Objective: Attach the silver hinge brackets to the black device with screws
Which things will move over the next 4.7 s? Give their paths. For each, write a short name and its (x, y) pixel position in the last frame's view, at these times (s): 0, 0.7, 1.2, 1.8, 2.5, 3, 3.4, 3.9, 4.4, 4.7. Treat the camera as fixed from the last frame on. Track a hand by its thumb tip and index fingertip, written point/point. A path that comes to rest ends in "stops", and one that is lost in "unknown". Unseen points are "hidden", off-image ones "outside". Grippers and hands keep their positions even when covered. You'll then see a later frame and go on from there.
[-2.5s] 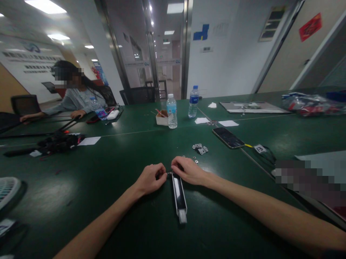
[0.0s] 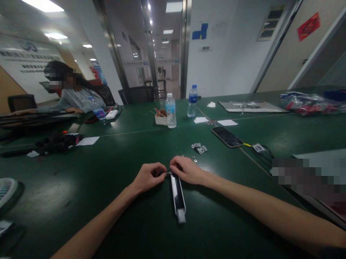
right hand: (172, 167)/(172, 169) (172, 167)/(172, 169) (172, 167)/(172, 169) (172, 167)/(172, 170) (172, 167)/(172, 170) (172, 167)/(172, 170) (172, 163)/(172, 169) (196, 129)/(196, 132) (198, 161)/(194, 159) (200, 161)/(195, 160)

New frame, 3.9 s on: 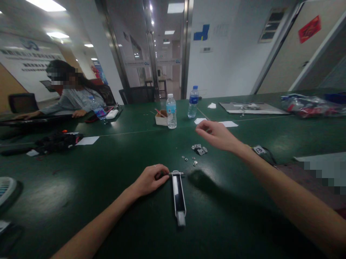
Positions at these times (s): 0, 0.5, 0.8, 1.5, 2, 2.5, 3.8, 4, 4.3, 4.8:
small silver nut: (196, 161) (196, 160) (196, 160) (190, 158) (183, 160) (178, 160) (170, 174) stops
right hand: (197, 130)/(197, 133) (198, 162)/(194, 160) (200, 162)/(195, 161) (193, 162)/(189, 157) (184, 161)/(184, 161) (180, 161)/(177, 160) (173, 169)/(173, 170) (175, 165)/(174, 167) stops

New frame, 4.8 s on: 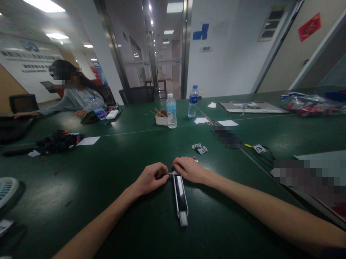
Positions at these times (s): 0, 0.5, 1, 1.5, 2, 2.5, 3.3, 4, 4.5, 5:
left hand: (167, 177)/(167, 175) (167, 177)/(168, 175) (167, 177)/(168, 174) (168, 176)/(168, 174) (167, 177)/(168, 174) (160, 172)/(163, 176) (169, 177)/(170, 174) (167, 177)/(167, 174) (170, 176)/(170, 173) (159, 171)/(168, 170)
right hand: (175, 165)/(173, 167) (175, 165)/(173, 168) (175, 165)/(173, 168) (175, 166)/(174, 168) (175, 166)/(174, 168) (175, 165)/(174, 168) (175, 166)/(174, 168) (175, 166)/(174, 168) (175, 166)/(174, 168) (176, 158)/(174, 164)

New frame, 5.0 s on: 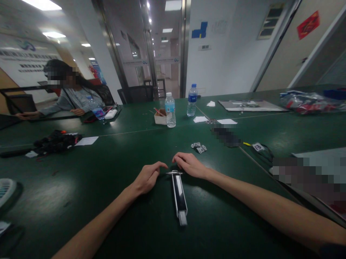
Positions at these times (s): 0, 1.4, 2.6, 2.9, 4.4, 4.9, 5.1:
left hand: (158, 171)/(167, 169) (164, 172)/(166, 171) (165, 173)/(167, 171) stops
right hand: (175, 157)/(173, 164) (174, 162)/(179, 170) stops

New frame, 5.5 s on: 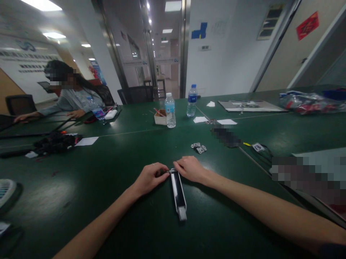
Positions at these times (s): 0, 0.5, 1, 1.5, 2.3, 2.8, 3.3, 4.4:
right hand: (174, 163)/(179, 170) (174, 163)/(179, 170) (174, 163)/(179, 170) (174, 163)/(180, 170) (174, 163)/(180, 170) (174, 163)/(179, 170) (174, 163)/(180, 171) (190, 146)/(191, 149)

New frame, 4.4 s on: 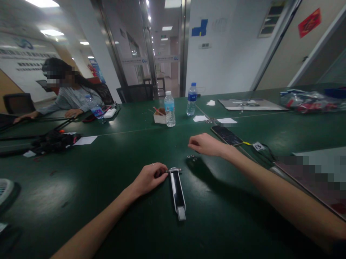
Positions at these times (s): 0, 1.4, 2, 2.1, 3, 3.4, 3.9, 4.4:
silver hinge bracket: (195, 144) (195, 144) (190, 139) (190, 139) (192, 143) stops
right hand: (190, 146)/(191, 148) (202, 149)/(197, 145) (195, 147)/(191, 139) (193, 148)/(189, 138) (184, 174)/(182, 170) stops

